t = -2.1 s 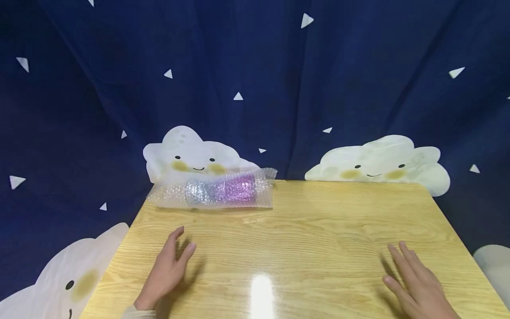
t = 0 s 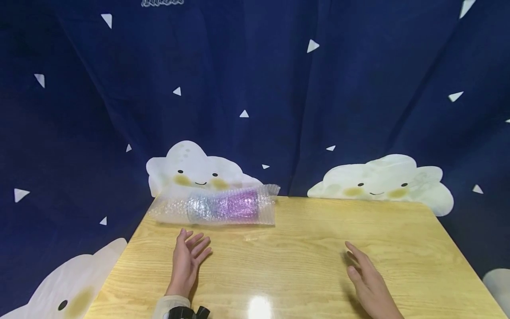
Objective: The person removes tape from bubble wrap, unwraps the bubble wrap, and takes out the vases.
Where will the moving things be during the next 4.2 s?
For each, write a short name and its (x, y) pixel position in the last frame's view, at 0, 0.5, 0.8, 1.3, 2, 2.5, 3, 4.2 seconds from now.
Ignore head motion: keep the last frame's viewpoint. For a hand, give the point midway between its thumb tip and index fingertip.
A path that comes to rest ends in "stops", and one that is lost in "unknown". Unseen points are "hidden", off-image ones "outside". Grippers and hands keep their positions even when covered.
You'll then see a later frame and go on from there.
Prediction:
left hand: (191, 229) (197, 225) (200, 225) (206, 223) (211, 223) (211, 223) (212, 219) (218, 214)
right hand: (348, 253) (342, 251) (338, 251) (337, 252) (337, 253) (335, 252) stops

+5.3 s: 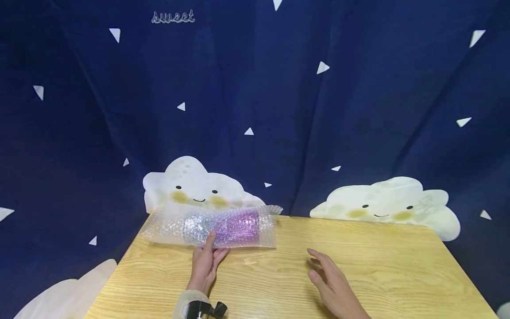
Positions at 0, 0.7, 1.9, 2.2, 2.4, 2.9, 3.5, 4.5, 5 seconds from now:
right hand: (310, 259) (275, 234) (231, 219) (231, 214) (229, 212) (230, 214) (230, 218) (235, 222) (241, 225)

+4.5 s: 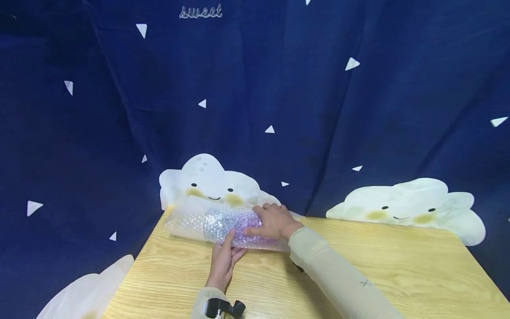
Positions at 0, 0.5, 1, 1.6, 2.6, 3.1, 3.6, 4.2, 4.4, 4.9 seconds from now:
bubble-wrapped bundle of blue and purple vases: (233, 227) (238, 229) (246, 233) (255, 237) (266, 243) (278, 250) (286, 255) (297, 266) (302, 271) (309, 277)
left hand: (237, 230) (242, 232) (249, 235) (256, 238) (266, 244) (275, 250) (283, 256) (293, 264) (297, 269) (303, 279)
right hand: (251, 221) (258, 225) (266, 229) (275, 235) (288, 246) (298, 258) (308, 264) (322, 278) (326, 287) (334, 298)

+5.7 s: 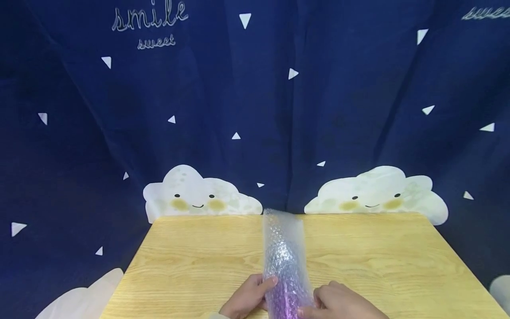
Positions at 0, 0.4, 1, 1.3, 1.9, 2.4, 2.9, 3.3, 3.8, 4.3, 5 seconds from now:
right hand: (310, 314) (313, 317) (311, 300) (309, 295) (309, 297) (307, 295) (309, 296) (307, 294) (301, 287) stops

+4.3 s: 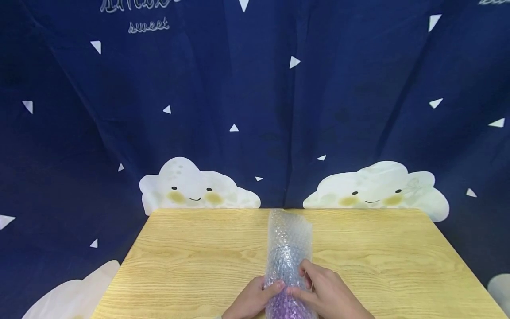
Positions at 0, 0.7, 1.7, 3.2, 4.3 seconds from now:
right hand: (297, 286) (298, 283) (298, 279) (299, 272) (296, 271)

